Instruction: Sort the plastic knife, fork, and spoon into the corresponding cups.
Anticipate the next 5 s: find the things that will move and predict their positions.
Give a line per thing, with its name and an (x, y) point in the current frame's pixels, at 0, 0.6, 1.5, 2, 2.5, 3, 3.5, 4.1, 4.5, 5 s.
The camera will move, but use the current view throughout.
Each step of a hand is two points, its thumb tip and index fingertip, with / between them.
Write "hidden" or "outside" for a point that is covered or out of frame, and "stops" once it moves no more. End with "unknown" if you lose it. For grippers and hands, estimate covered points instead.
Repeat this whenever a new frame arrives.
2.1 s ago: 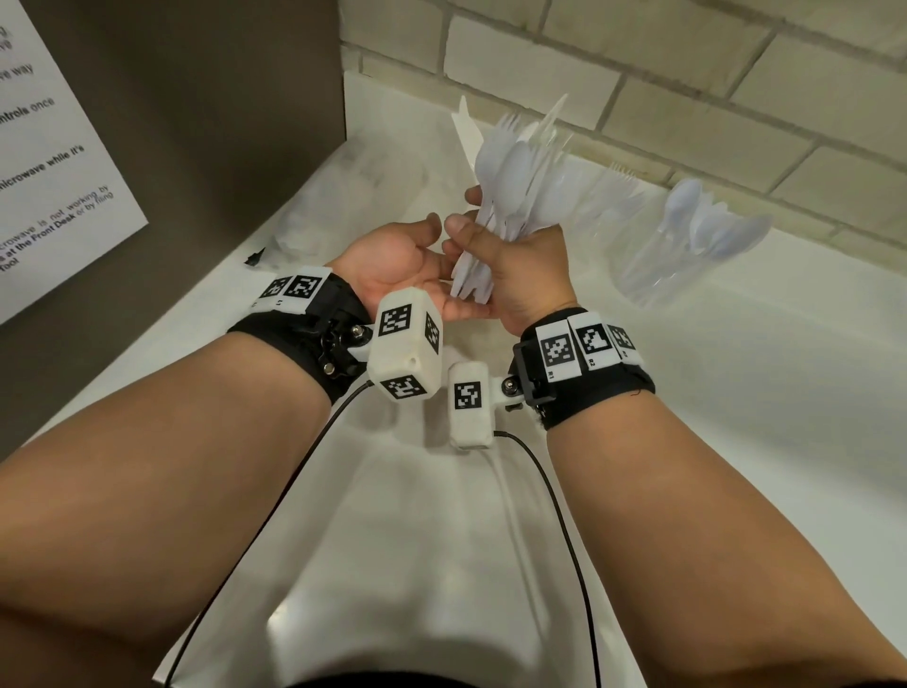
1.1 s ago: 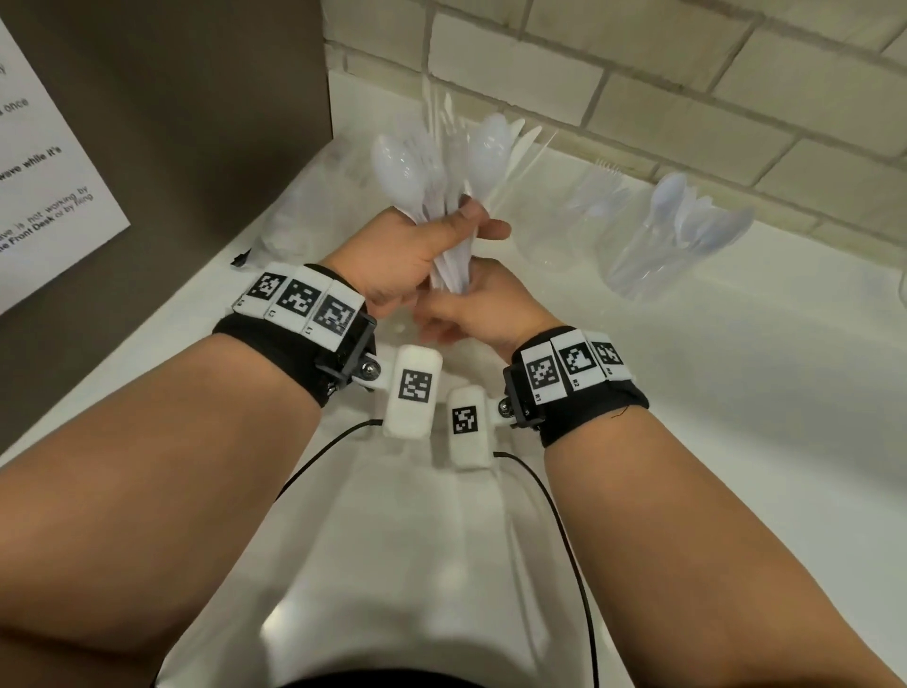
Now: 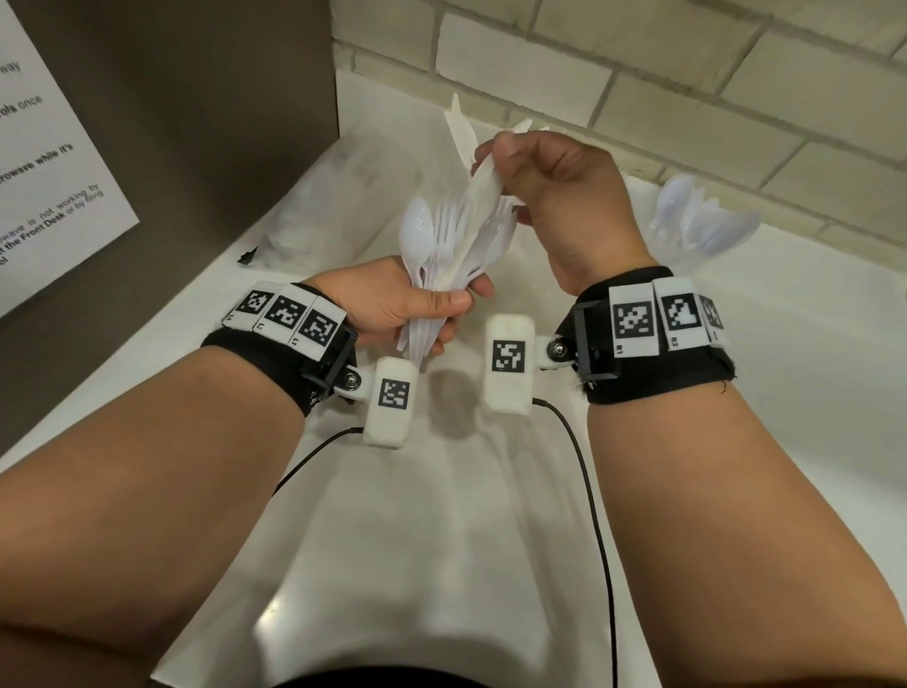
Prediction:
bunch of white plastic cutlery: (439, 272) (428, 280) (401, 251) (415, 250) (425, 254) (430, 253) (441, 248) (447, 244) stops
bunch of white plastic knives: (465, 230) (543, 131) (498, 164) (500, 164) stops
bunch of white plastic forks: hidden hidden hidden hidden hidden hidden (473, 202) (471, 204) (553, 140) (523, 169)
left hand: (477, 304)/(488, 294) (463, 308)/(484, 299) (433, 258)/(448, 256) (450, 259)/(467, 255) (454, 243)/(465, 265) (449, 220)/(466, 258) (460, 244)/(476, 265) (471, 249)/(464, 265) (461, 257)/(432, 262) (455, 263)/(426, 247)
right hand: (492, 141)/(479, 175) (605, 42)/(586, 84) (536, 138)/(543, 108) (476, 126)/(476, 134) (453, 168)/(464, 179) (452, 194)/(456, 162) (457, 170)/(472, 171) (475, 164)/(483, 168) (528, 87)/(551, 84) (477, 165)/(495, 176)

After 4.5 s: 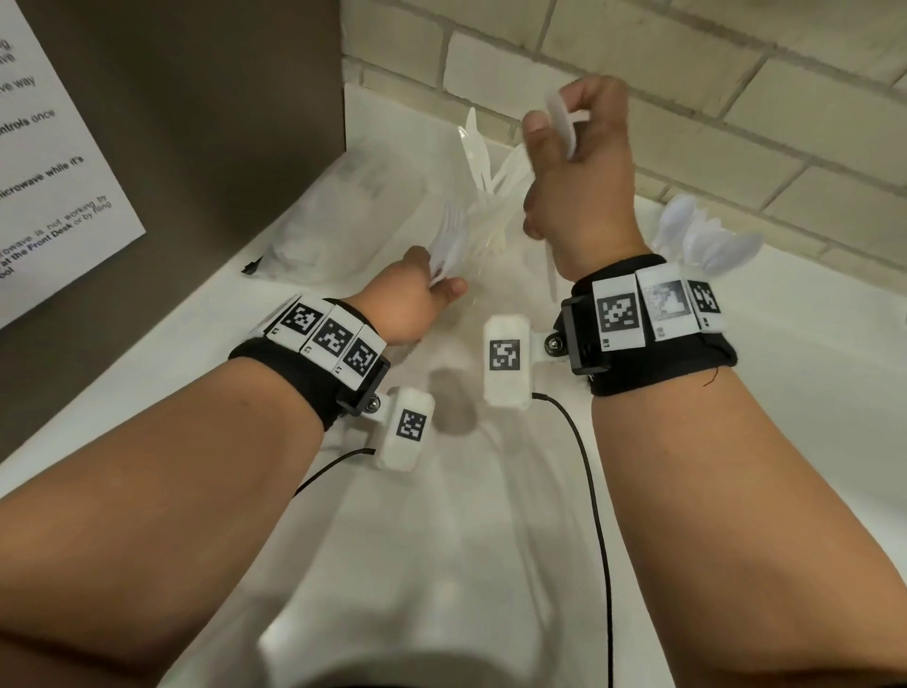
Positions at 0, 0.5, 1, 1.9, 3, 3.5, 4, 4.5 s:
bunch of white plastic cutlery: (444, 255) (446, 254) (451, 258) (442, 252) (455, 248) (480, 251) (485, 277) (725, 194)
bunch of white plastic forks: (558, 163) (528, 189) (575, 166) (606, 183) hidden hidden (577, 221) (577, 221)
translucent zip bag: (333, 217) (333, 217) (333, 217) (333, 217) (333, 217) (333, 217) (333, 217) (344, 196)
left hand: (463, 272)/(434, 276) (457, 278)/(429, 261) (458, 273)/(439, 265) (464, 253)/(436, 271) (476, 233)/(458, 267) (493, 266)/(470, 279) (493, 284)/(468, 313) (359, 257)/(350, 219)
right hand: (534, 110)/(557, 108) (482, 183)/(500, 195) (579, 144)/(583, 136) (589, 174)/(587, 169) (597, 149)/(620, 128) (488, 238)/(503, 183) (504, 248)/(482, 250) (788, 163)/(770, 126)

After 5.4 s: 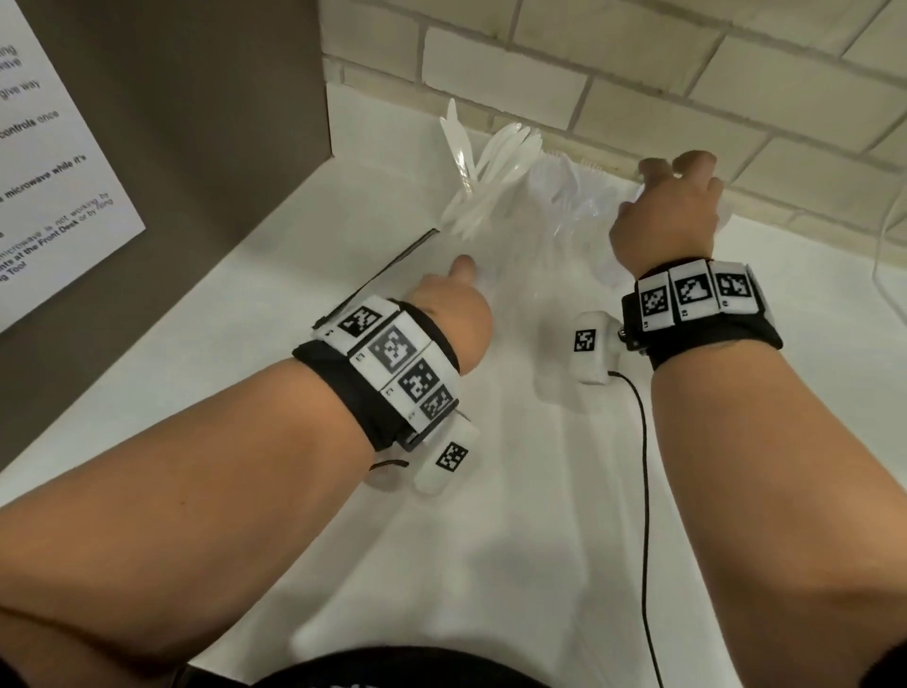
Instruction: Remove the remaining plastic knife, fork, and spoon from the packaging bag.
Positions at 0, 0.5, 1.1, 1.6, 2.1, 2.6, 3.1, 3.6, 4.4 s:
translucent zip bag: (446, 277) (473, 329) (523, 318) (550, 351) (549, 339) (531, 326) (534, 302) (539, 288) (540, 273)
left hand: (456, 326)/(458, 315) (396, 284)/(386, 264) (503, 244)/(483, 210) (523, 221)/(503, 225) (549, 177)/(573, 107) (473, 106)/(499, 86) (486, 7)/outside (586, 174)/(567, 202) (481, 214)/(497, 216)
right hand: (639, 205)/(650, 168) (510, 349)/(516, 321) (626, 236)/(627, 213) (704, 231)/(706, 243) (556, 136)/(536, 113) (674, 221)/(666, 226) (627, 287)/(648, 243) (555, 233)/(562, 248) (631, 220)/(604, 213)

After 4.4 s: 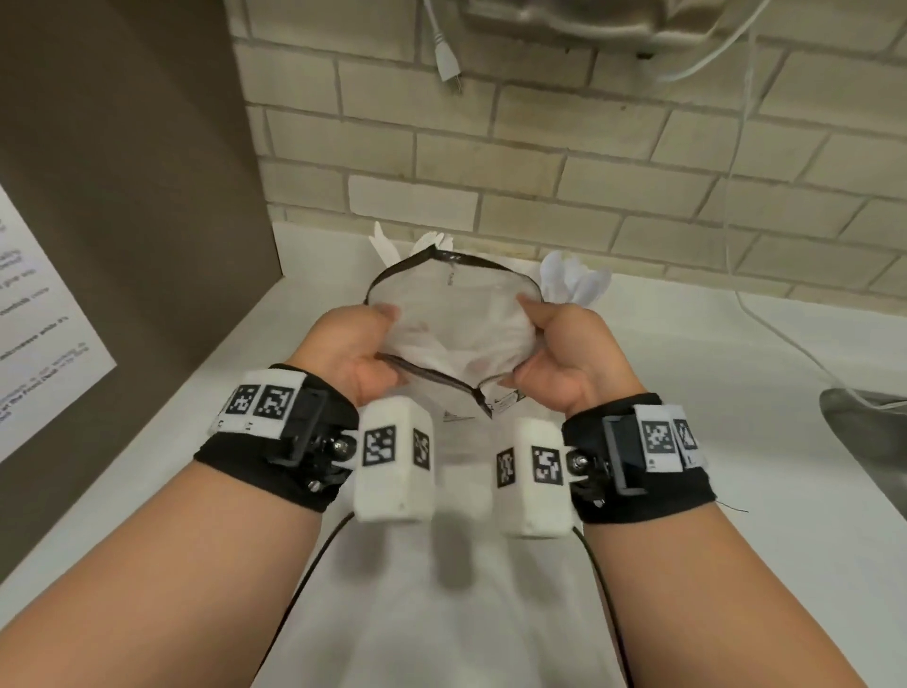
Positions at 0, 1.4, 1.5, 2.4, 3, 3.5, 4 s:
translucent zip bag: (453, 348) (447, 389) (443, 392) (436, 414) (446, 437) (447, 449) (432, 446)
bunch of white plastic cutlery: hidden hidden hidden hidden (448, 429) (448, 429) (429, 429)
left hand: (400, 310)/(413, 309) (402, 371)/(408, 349) (398, 363)/(420, 350) (426, 398)/(429, 349) (392, 402)/(431, 388) (444, 449)/(448, 403) (416, 465)/(413, 392)
right hand: (512, 297)/(492, 295) (489, 371)/(481, 322) (481, 375)/(466, 347) (464, 395)/(444, 390) (456, 452)/(482, 367) (461, 454)/(470, 406) (436, 456)/(452, 416)

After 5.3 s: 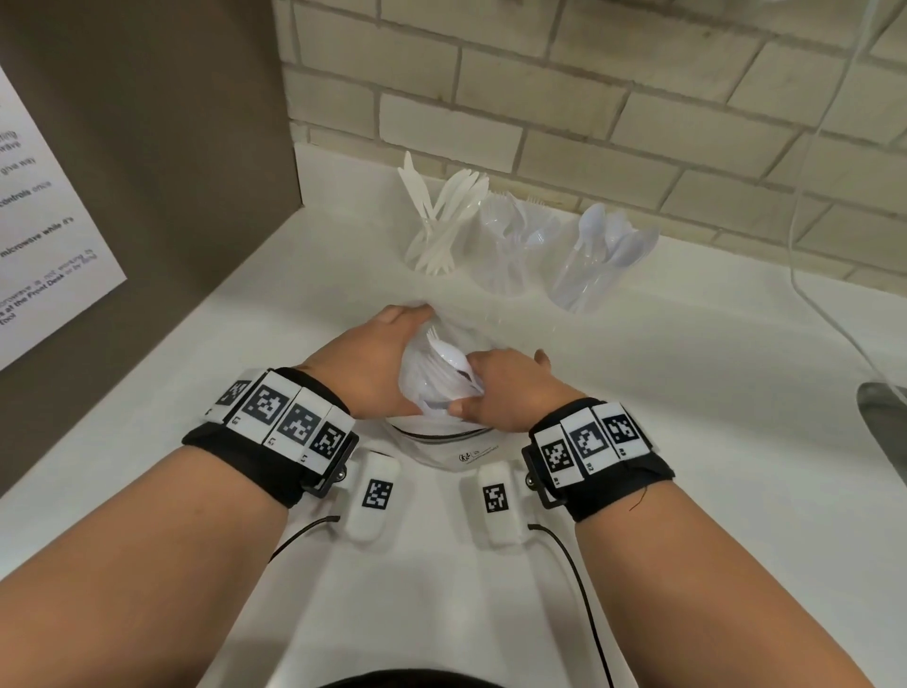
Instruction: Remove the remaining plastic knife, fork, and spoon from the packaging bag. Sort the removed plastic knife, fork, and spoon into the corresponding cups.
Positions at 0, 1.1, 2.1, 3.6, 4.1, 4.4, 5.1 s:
bunch of white plastic cutlery: (442, 369) (438, 366) (556, 218) (491, 228) (452, 256) (447, 263) (441, 257)
left hand: (429, 413)/(435, 306) (423, 413)/(424, 310) (467, 304)/(442, 303) (415, 250)/(477, 273) (498, 278)/(488, 224) (491, 266)/(477, 236) (486, 291)/(485, 270)
right hand: (446, 401)/(469, 382) (440, 408)/(453, 390) (530, 209)/(518, 213) (425, 256)/(438, 233) (406, 324)/(411, 320) (408, 349)/(411, 331) (402, 363)/(421, 352)

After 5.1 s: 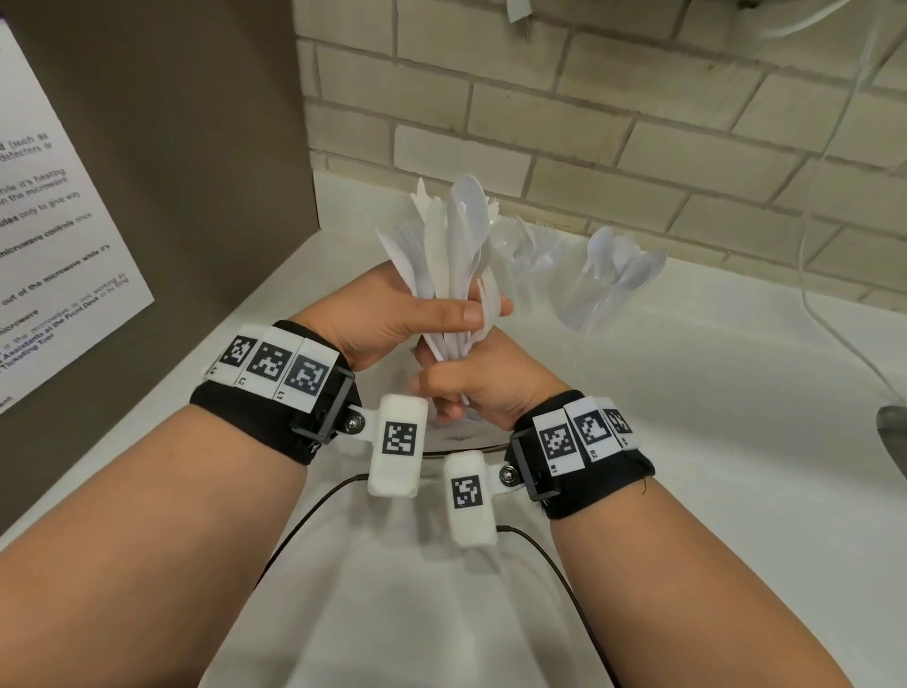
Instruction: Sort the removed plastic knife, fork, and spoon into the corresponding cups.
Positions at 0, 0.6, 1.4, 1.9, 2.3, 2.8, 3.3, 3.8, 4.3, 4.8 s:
bunch of white plastic cutlery: (451, 284) (449, 280) (418, 247) (427, 301) (428, 309) (434, 318) stops
white plastic knife: hidden hidden hidden hidden (446, 277) (526, 208) (487, 246) (510, 243) (526, 259) (518, 246)
white plastic knife: hidden hidden hidden hidden hidden hidden hidden (457, 284) (459, 273) (486, 207)
left hand: (494, 316)/(494, 294) (483, 326)/(497, 283) (450, 262)/(464, 257) (463, 313)/(464, 312) (467, 315)/(474, 302) (478, 326)/(477, 330) (470, 328)/(468, 319) (471, 334)/(474, 328) (470, 335)/(477, 328) (476, 322)/(496, 326)
right hand: (413, 384)/(431, 374) (416, 386)/(431, 376) (393, 375)/(415, 368) (447, 253)/(452, 153) (440, 268)/(442, 229) (634, 73)/(610, 85) (469, 275)/(443, 249) (472, 223)/(477, 229) (489, 193)/(487, 205) (490, 185)/(476, 185)

